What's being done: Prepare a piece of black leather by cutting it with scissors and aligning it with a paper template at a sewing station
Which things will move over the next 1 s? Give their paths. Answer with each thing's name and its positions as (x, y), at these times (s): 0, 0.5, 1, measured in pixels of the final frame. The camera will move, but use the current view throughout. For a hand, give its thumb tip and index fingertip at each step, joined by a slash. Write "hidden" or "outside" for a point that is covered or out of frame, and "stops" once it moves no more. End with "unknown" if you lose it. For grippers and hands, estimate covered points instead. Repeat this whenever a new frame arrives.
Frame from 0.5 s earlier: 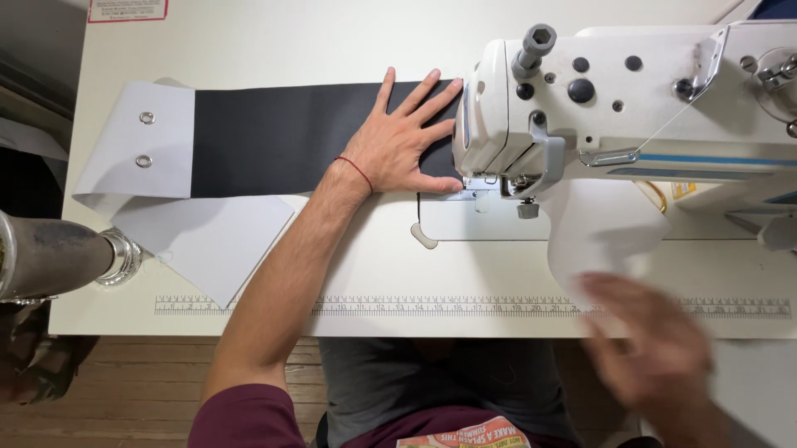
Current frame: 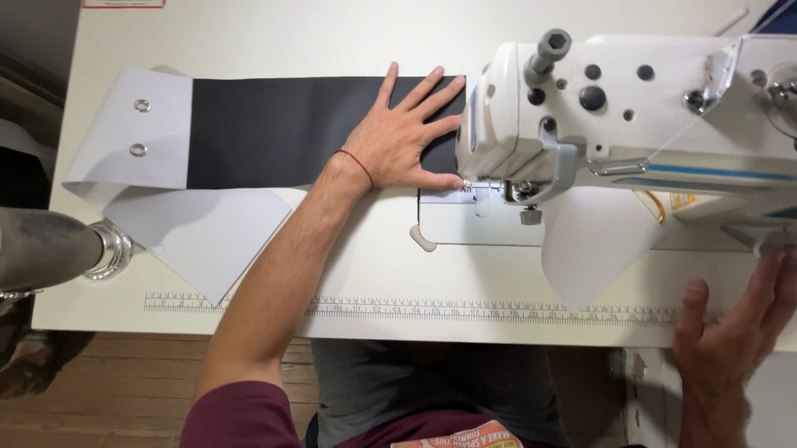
right hand: (700, 280)/(774, 251) (700, 280)/(755, 249) (707, 284)/(771, 255)

